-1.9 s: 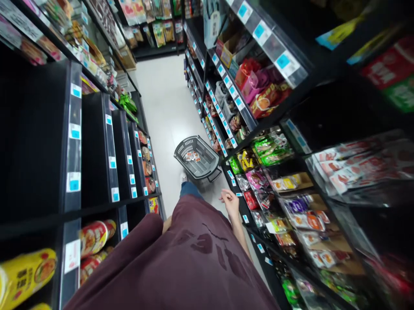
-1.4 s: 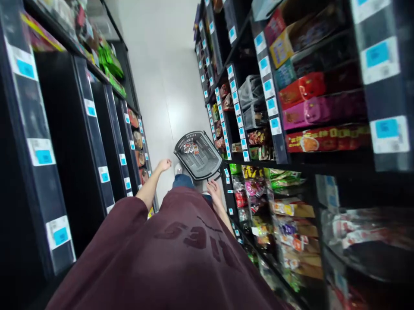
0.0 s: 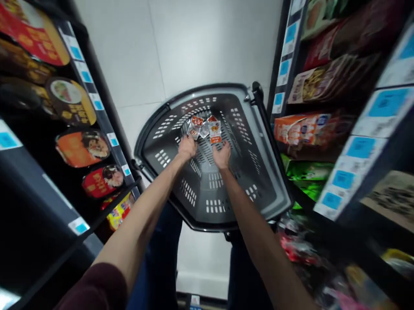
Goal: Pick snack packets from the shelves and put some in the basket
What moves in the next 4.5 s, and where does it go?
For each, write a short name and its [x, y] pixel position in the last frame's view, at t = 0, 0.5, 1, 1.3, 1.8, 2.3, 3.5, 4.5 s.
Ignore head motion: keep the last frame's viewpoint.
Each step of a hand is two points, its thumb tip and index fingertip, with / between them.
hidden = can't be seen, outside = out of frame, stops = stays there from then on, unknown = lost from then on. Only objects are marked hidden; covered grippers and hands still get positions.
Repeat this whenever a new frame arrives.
bunch of orange and white snack packets: [204, 129] [206, 126] [210, 126] [211, 148] hidden hidden hidden hidden
left hand: [197, 143]/[194, 137] [201, 133]/[196, 123] [206, 134]/[206, 126] [207, 150]/[205, 146] unknown
right hand: [214, 146]/[223, 140] [210, 132]/[218, 125] unknown

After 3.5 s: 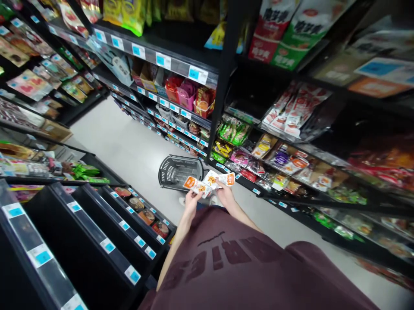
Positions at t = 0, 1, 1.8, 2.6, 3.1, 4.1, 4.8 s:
bunch of orange and white snack packets: [209, 183] [234, 179] [238, 181] [225, 183] [228, 184] [234, 185] [236, 186]
left hand: [204, 191]/[201, 187] [222, 177]/[219, 171] [230, 181]/[228, 179] [222, 188]/[208, 179] [224, 189]/[221, 184] [228, 186]/[224, 184] [230, 189]/[226, 185]
right hand: [216, 179]/[218, 175] [243, 187]/[243, 181] [244, 187]/[246, 182] [241, 193]/[243, 188] [239, 195]/[240, 187] [238, 191]/[237, 187] [239, 191]/[236, 183]

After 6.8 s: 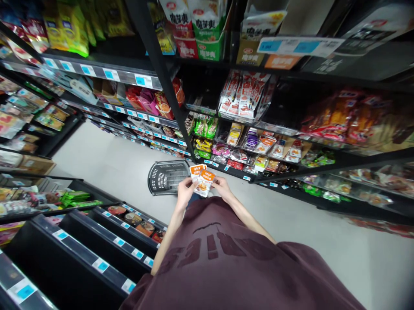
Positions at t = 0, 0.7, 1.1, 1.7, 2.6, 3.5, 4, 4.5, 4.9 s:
bunch of orange and white snack packets: [202, 180] [204, 177] [204, 177] [203, 180] [203, 180] [210, 177] [215, 178] stops
left hand: [198, 182]/[198, 180] [192, 179]/[192, 178] [193, 179]/[191, 177] [198, 181]/[193, 180] [201, 183]/[195, 177] [215, 194]/[216, 185] [217, 196]/[219, 188] [217, 193]/[218, 191] [212, 188]/[206, 181]
right hand: [208, 182]/[207, 181] [217, 173]/[215, 176] [217, 172]/[216, 176] [212, 176]/[209, 178] [206, 181]/[204, 175] [218, 173]/[204, 177] [221, 172]/[208, 173] [226, 169]/[211, 173] [227, 168]/[211, 172]

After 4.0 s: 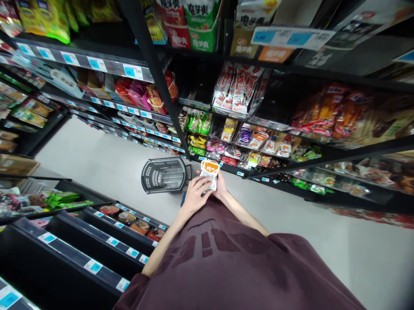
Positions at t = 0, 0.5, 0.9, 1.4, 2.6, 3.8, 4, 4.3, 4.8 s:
left hand: [212, 191]/[213, 184] [211, 189]/[212, 186] [207, 184]/[200, 177] [206, 185]/[201, 179] [189, 176]/[185, 177] [202, 182]/[199, 179] [200, 182]/[197, 179] [194, 180]/[189, 177] [198, 181]/[191, 172]
right hand: [215, 167]/[203, 169] [220, 165]/[205, 169] [221, 164]/[205, 168] [219, 164]/[204, 167] [213, 166]/[210, 165] [210, 169]/[211, 166] [214, 167]/[214, 165] [217, 167]/[218, 166] [203, 171]/[204, 166]

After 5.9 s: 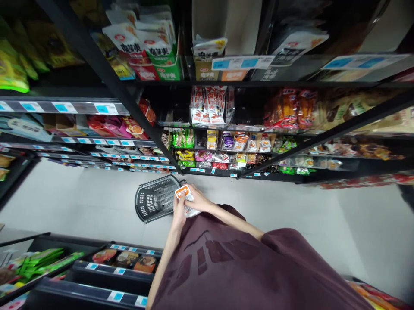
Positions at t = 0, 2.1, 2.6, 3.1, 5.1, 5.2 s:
bunch of orange and white snack packets: [187, 200] [148, 209] [197, 205] [250, 202] [256, 163] [258, 156]
left hand: [184, 191]/[184, 189] [150, 201]/[157, 209] [196, 194]/[205, 205] [251, 205]/[251, 210] unknown
right hand: [186, 201]/[181, 187] [149, 212]/[145, 203] [198, 199]/[195, 194] [253, 211]/[248, 200] [258, 165]/[257, 162] [259, 158]/[259, 155]

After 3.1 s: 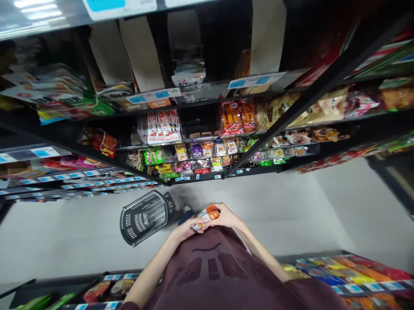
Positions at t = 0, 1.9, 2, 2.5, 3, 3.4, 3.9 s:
bunch of orange and white snack packets: [206, 217] [216, 173] [218, 165] [209, 149] stops
right hand: [207, 226]/[205, 215] [217, 174]/[217, 172] [219, 167]/[219, 164] [212, 150]/[210, 146] [211, 153]/[209, 148] [211, 150]/[210, 145] unknown

